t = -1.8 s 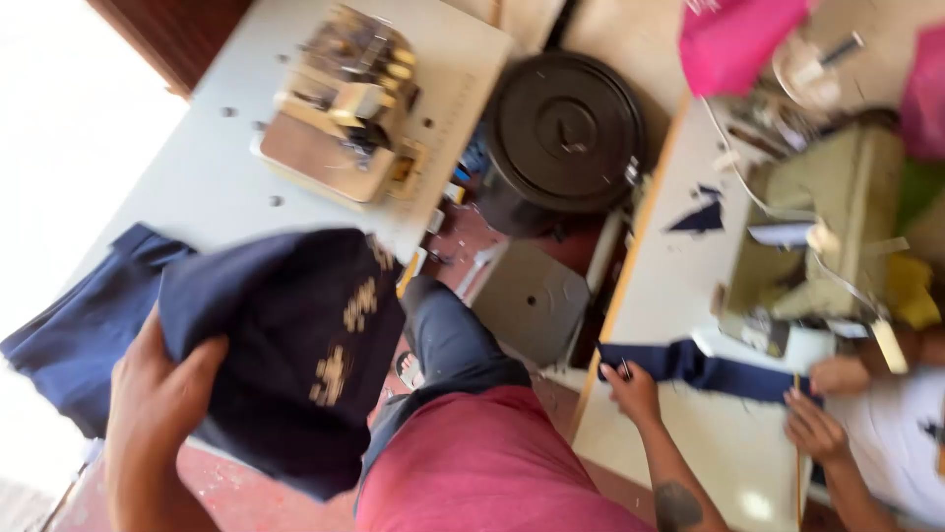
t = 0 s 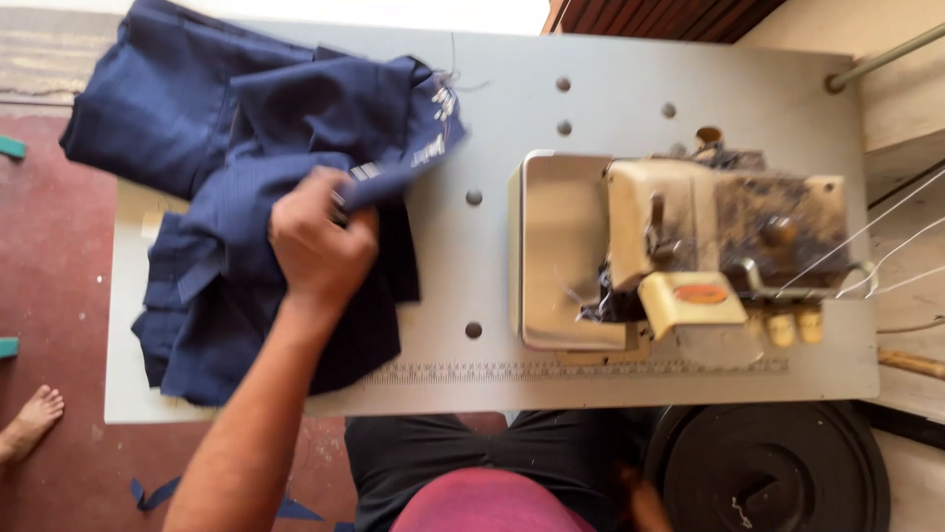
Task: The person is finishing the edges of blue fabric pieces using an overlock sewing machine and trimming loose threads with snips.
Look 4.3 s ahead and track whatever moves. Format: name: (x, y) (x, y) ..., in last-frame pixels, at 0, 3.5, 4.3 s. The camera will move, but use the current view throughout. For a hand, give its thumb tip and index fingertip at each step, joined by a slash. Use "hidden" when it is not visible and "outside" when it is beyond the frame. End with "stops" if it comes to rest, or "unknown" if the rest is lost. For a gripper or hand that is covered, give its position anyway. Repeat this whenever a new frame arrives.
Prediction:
navy blue garment with white floral embroidery: (303, 236) (431, 356) (400, 386)
left hand: (364, 203)/(349, 195) (408, 243)/(468, 194) (380, 281)/(394, 273)

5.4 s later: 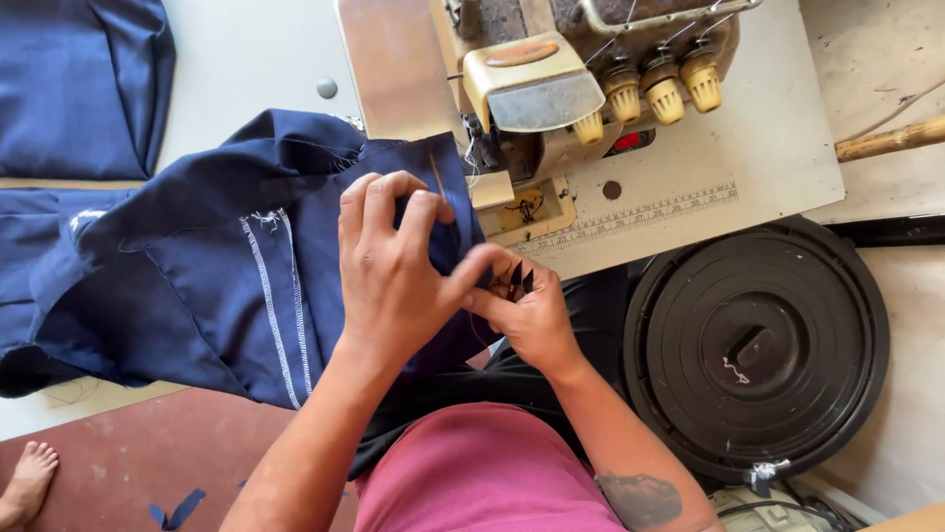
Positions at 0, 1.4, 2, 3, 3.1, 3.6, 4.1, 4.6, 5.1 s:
navy blue garment with white floral embroidery: (251, 273) (288, 242) (292, 236) (306, 200) (309, 197) (344, 217) (321, 215) (313, 195) (303, 176)
red-handled thread snips: (518, 284) (558, 293) (544, 274) (557, 247) (554, 247) (557, 249) (560, 251) (562, 253) (569, 246)
left hand: (495, 240)/(438, 218) (482, 181)/(471, 154) (513, 216)/(502, 187) (483, 202)/(482, 188) (478, 201)/(493, 190) (512, 255)/(480, 232) (507, 244)/(493, 240) (485, 220)/(499, 203) (503, 213)/(493, 194)
right hand: (458, 293)/(480, 296) (514, 281)/(526, 306) (498, 271)/(504, 273) (505, 241)/(518, 263) (505, 240)/(518, 260) (467, 435)/(460, 381) (485, 321)/(493, 338) (511, 242)/(512, 262) (517, 234)/(517, 252)

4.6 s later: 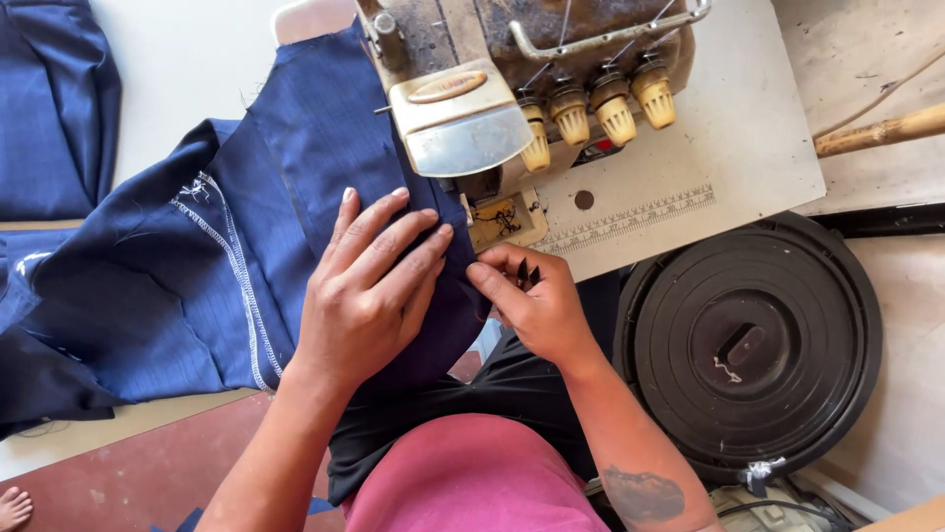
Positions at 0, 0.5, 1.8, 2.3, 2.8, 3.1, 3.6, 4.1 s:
navy blue garment with white floral embroidery: (251, 236) (240, 217) (237, 206) (234, 203) (219, 210) (204, 207) (166, 242) (152, 260)
red-handled thread snips: (526, 276) (533, 268) (520, 273) (515, 260) (511, 243) (520, 246) (557, 280) (418, 193)
left hand: (436, 252)/(449, 233) (455, 244)/(442, 224) (442, 216)/(437, 189) (441, 238)/(442, 209) (413, 241)/(438, 224) (386, 225)/(434, 216) (361, 181)/(383, 156) (357, 241)/(360, 232)
right hand: (472, 268)/(475, 287) (478, 258)/(480, 277) (467, 274)/(485, 280) (461, 253)/(469, 275) (455, 224)/(459, 267) (470, 229)/(468, 263) (543, 293)/(543, 261) (437, 213)/(422, 176)

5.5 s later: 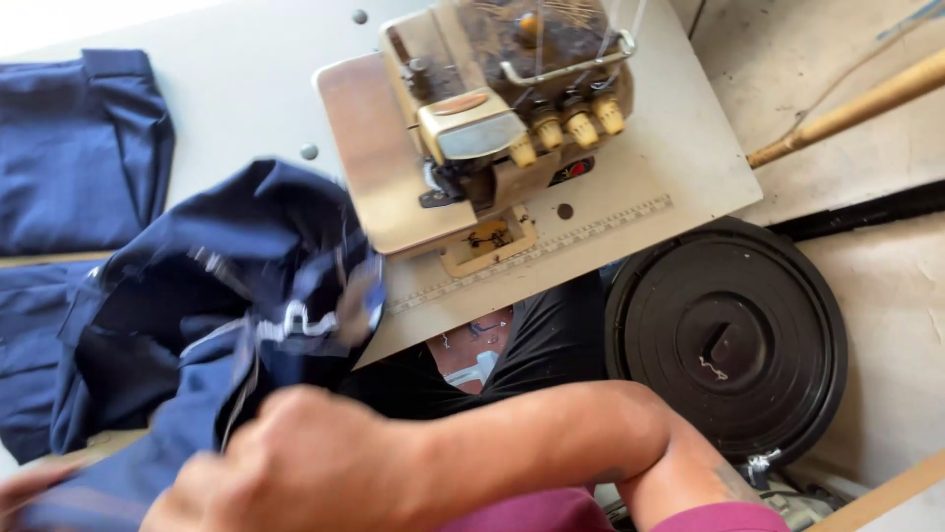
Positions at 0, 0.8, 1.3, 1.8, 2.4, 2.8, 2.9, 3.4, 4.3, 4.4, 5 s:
navy blue garment with white floral embroidery: (214, 325) (310, 291) (287, 282) (298, 267) (296, 259) (305, 262) (305, 262) (301, 244) (323, 243) stops
red-handled thread snips: hidden hidden (505, 271) (502, 274) (509, 300) (521, 287) (522, 287) (519, 261) (537, 261) (534, 254) (522, 254)
left hand: (180, 430)/(178, 405) (329, 219)/(345, 200) (427, 169)/(417, 163) (446, 226)/(430, 228) (433, 215)/(439, 192) (445, 203)/(447, 175) (445, 201)/(445, 172) (448, 185)/(445, 168) (479, 228)/(468, 217) (469, 228)/(483, 214) (475, 238)/(459, 242)
right hand: (210, 490)/(215, 504) (443, 293)/(460, 243) (462, 290)/(471, 291) (465, 284)/(471, 285) (474, 302)/(487, 319) (485, 286)/(501, 306) (484, 286)/(499, 302) (481, 262)/(489, 267) (500, 262)/(506, 271) (494, 258)/(504, 264) (491, 273)/(500, 265)

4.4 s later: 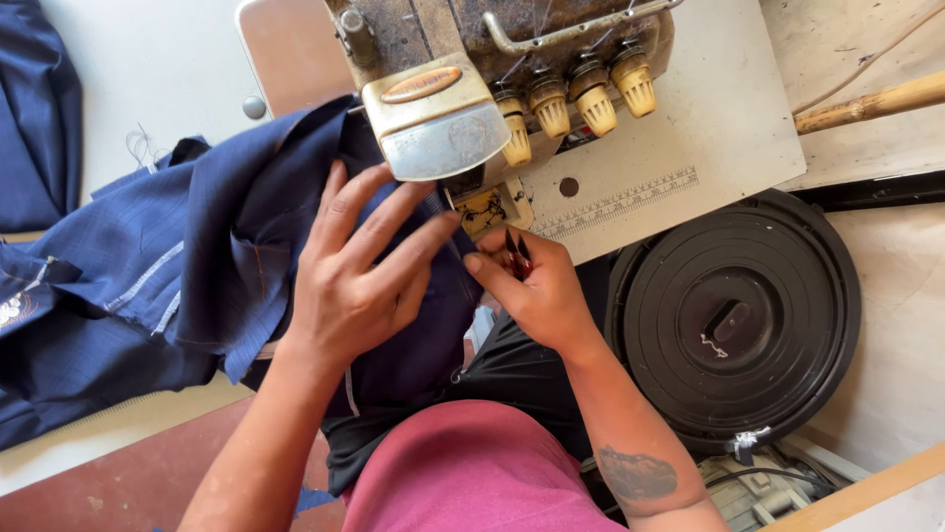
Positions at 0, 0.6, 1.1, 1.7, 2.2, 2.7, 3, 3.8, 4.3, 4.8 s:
navy blue garment with white floral embroidery: (236, 259) (235, 254) (227, 225) (232, 195) (210, 175) (204, 187) (202, 178) (134, 212) (80, 258) (27, 290)
red-handled thread snips: (518, 256) (505, 253) (501, 266) (501, 280) (498, 276) (495, 255) (499, 255) (499, 250) (406, 220) (483, 240)
left hand: (430, 242)/(450, 222) (439, 252)/(419, 256) (445, 241)/(429, 219) (432, 237)/(416, 216) (440, 237)/(426, 209) (438, 242)/(435, 224) (433, 249)/(421, 222) (379, 153)/(314, 66) (312, 260)/(294, 259) (261, 376)/(229, 338)
right hand: (470, 260)/(482, 267) (466, 276)/(477, 266) (456, 295)/(483, 287) (456, 308)/(483, 305) (452, 297)/(475, 288) (449, 264)/(462, 264) (454, 259)/(464, 267) (465, 251)/(464, 253) (416, 230)/(393, 196) (470, 242)/(467, 204)

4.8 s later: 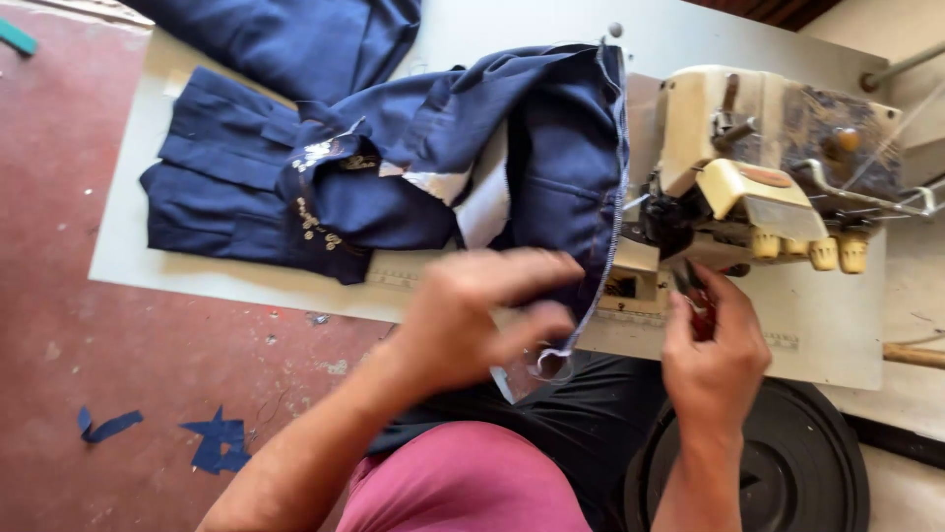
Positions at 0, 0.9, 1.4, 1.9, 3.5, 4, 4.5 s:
navy blue garment with white floral embroidery: (465, 163) (432, 195) (509, 230) (512, 232) (471, 211) (396, 231) (396, 295)
red-handled thread snips: (694, 299) (617, 370) (641, 351) (574, 387) (441, 343) (560, 412) (417, 422)
left hand: (557, 299)/(563, 262) (239, 5)/(236, 13) (426, 7)/outside (465, 152)/(453, 140) (328, 191)/(324, 201) (240, 195)/(253, 186) unknown
right hand: (679, 295)/(699, 268) (561, 354)/(583, 333) (588, 350)/(596, 332) (547, 366)/(555, 363) (436, 341)/(452, 309) (466, 388)/(533, 291) (404, 405)/(392, 368)

